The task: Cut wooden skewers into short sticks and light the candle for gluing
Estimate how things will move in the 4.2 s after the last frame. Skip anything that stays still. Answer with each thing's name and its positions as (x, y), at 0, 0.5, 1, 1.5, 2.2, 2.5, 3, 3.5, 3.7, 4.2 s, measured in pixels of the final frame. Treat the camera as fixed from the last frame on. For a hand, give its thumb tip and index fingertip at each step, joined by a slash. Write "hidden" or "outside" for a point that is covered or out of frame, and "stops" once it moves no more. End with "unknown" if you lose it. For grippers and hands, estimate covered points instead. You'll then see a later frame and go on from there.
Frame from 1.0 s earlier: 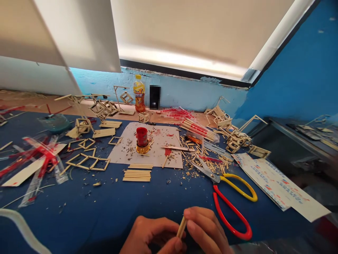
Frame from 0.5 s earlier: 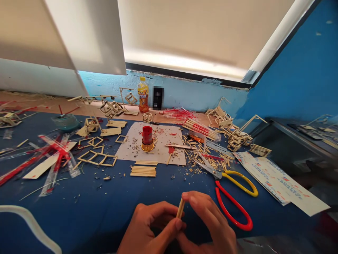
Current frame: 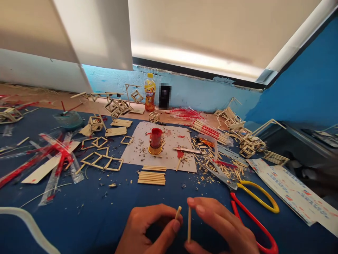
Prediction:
short wooden stick: (178, 213) (138, 175) (143, 174) (147, 172) (143, 167) (141, 165) (139, 161) stops
short wooden stick: (190, 224) (165, 176) (164, 178) (165, 179) (175, 176) (176, 171) (172, 169) stops
orange lighter: (206, 143) (206, 143) (206, 143) (206, 143) (206, 143) (206, 143) (205, 140) (203, 138) (203, 137) (220, 136)
left hand: (179, 218)/(184, 224) (138, 175)/(141, 168) (147, 167)/(153, 159) (151, 179)/(154, 164) (155, 180)/(161, 177) (154, 181)/(158, 181) (141, 163)/(139, 163) (140, 163)/(139, 160) (140, 163)/(140, 161) (142, 165)/(143, 162)
right hand: (194, 237)/(197, 207) (166, 183)/(160, 163) (164, 187)/(160, 169) (165, 187)/(161, 172) (176, 185)/(169, 170) (179, 177)/(171, 171) (187, 146)/(194, 155) (200, 142)/(202, 140) (198, 141)/(200, 139) (211, 144)/(193, 129)

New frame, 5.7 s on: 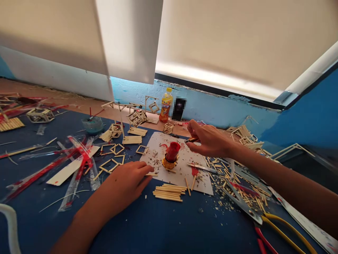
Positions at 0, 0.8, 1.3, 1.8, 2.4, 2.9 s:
orange lighter: (194, 140) (185, 141) (184, 140) (184, 140) (202, 132) (194, 133)
right hand: (189, 144)/(191, 135) (181, 148)/(183, 138) (180, 149)/(183, 135) (181, 148)/(183, 135) (199, 139)/(203, 132) (185, 139)/(193, 135)

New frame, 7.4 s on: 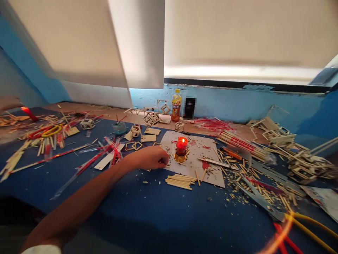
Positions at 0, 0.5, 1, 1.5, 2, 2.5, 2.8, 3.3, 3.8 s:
short wooden stick: hidden hidden hidden hidden (189, 157) (183, 165) (168, 159) (195, 173) (198, 172)
left hand: (168, 168)/(165, 166) (163, 164)/(165, 167) (161, 163)/(163, 167) (190, 185)/(196, 188) (186, 160)/(188, 165) (185, 167)/(184, 169) (168, 163)/(168, 164) (206, 183)/(203, 172) (203, 180)/(199, 181)

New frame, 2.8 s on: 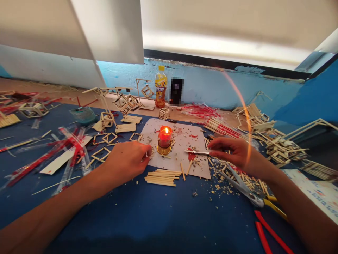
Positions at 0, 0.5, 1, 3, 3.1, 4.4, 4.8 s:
short wooden stick: (147, 153) (176, 172) (181, 171) hidden hidden (176, 176) (170, 184)
translucent glue stick: hidden (202, 173) (199, 172) hidden (202, 184) (181, 123) (182, 125)
left hand: (146, 157)/(147, 159) (190, 185)/(187, 169) (187, 181)/(182, 181) (165, 174)/(163, 178) (165, 170)/(165, 173) (173, 188)/(178, 189) (176, 181)/(181, 188)
right hand: (210, 152)/(208, 151) (204, 174)/(203, 177) (203, 176)/(199, 177) unknown

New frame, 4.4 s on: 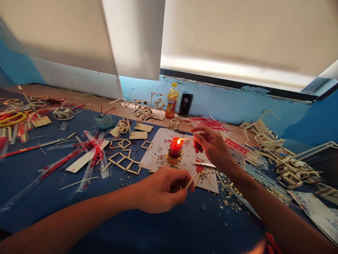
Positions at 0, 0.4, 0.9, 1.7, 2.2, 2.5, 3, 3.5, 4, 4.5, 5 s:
short wooden stick: (189, 184) (183, 191) (183, 191) (180, 177) (177, 173) (179, 174) (186, 197) stops
translucent glue stick: (194, 135) (194, 137) (194, 137) (193, 139) (194, 138) (205, 135) (214, 174) (215, 159) (207, 176) (204, 177) (204, 177)
left hand: (186, 195)/(191, 197) (189, 189)/(193, 196) (189, 189)/(194, 196) (186, 173)/(192, 181) (183, 167)/(190, 173) (186, 166)/(188, 173) (197, 191)/(197, 192) (198, 188)/(198, 191) (197, 188)/(200, 192) (197, 190)/(201, 193) (196, 191)/(199, 195)
right hand: (193, 133)/(191, 133) (193, 134)/(195, 137) (194, 134)/(197, 138) (192, 137)/(195, 140) (193, 136)/(195, 138) (212, 135)/(206, 135) (226, 167)/(222, 163) (225, 152)/(221, 152) (210, 172)/(208, 170) (206, 172)/(210, 177) (209, 175)/(212, 177)

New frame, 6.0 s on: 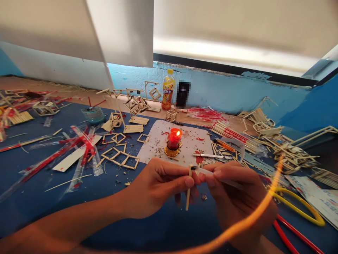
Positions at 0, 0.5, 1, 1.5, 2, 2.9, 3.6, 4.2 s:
short wooden stick: (189, 188) (190, 187) (173, 156) (175, 161) (178, 159) (200, 157) (194, 167) (194, 177)
translucent glue stick: (211, 175) (212, 177) (201, 136) (209, 142) (212, 164) (227, 156) (228, 168) (235, 180)
left hand: (199, 180)/(198, 202) (198, 179)/(198, 202) (184, 148)/(186, 155) (184, 151)/(188, 157) (183, 162)/(188, 157) (158, 162)/(159, 167) (186, 166)/(188, 169) (185, 171)/(191, 174)
right hand: (207, 177)/(215, 179) (204, 184)/(216, 186) (193, 133)/(197, 137) (204, 141)/(200, 132) (182, 168)/(192, 153) (206, 162)/(213, 149) (204, 170)/(208, 163) (204, 179)/(212, 170)

